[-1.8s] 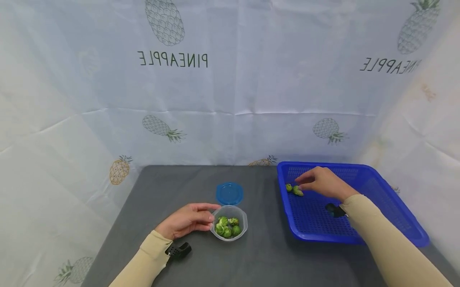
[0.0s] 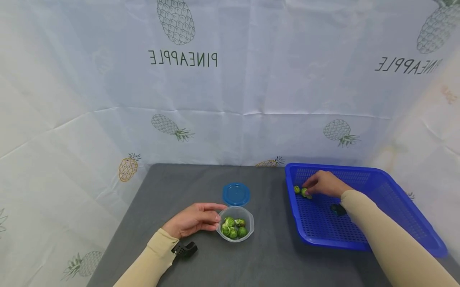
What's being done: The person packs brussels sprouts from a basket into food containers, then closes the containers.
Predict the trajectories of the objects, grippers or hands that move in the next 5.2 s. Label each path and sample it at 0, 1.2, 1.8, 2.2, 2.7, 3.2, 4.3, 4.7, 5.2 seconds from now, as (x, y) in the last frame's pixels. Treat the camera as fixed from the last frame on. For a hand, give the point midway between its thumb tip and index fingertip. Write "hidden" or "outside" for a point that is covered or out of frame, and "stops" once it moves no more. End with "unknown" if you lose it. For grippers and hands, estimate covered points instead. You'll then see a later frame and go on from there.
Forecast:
large pale green brussels sprout: (305, 193) (280, 189) (238, 208) (235, 216) stops
right hand: (306, 194) (279, 189) (236, 210) (232, 218) (232, 218) (233, 215) (302, 187) (301, 190) (297, 192)

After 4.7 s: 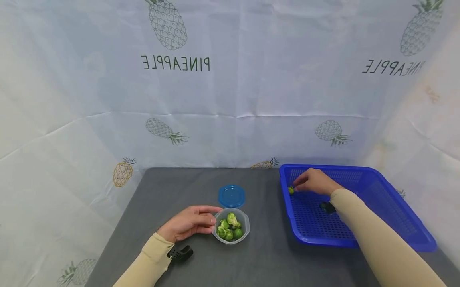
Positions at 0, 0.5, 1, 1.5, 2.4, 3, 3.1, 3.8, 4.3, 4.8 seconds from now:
small round green brussels sprout: (291, 191) (290, 190) (290, 190) (297, 188) (282, 196) (236, 222) (234, 225) (229, 233) stops
left hand: (217, 218) (217, 217) (217, 218) (216, 218) (215, 216) (215, 215) (215, 215) (215, 215) (215, 215) (211, 203)
right hand: (295, 191) (292, 192) (291, 192) (298, 190) (286, 199) (235, 225) (233, 228) (231, 213) (245, 196) (245, 196)

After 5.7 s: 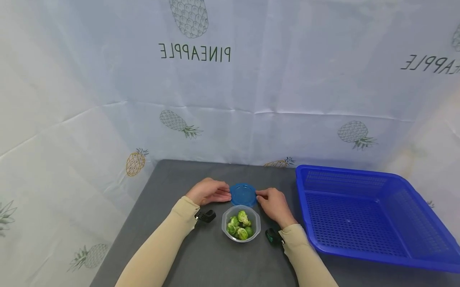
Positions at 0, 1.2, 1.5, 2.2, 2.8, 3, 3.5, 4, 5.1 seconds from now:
round blue plastic lid: (243, 195) (241, 197) (241, 205) (241, 222) stops
left hand: (228, 189) (226, 196) (224, 204) (225, 220) stops
right hand: (257, 196) (261, 196) (260, 201) (256, 216) (256, 218) (256, 216) (254, 220) stops

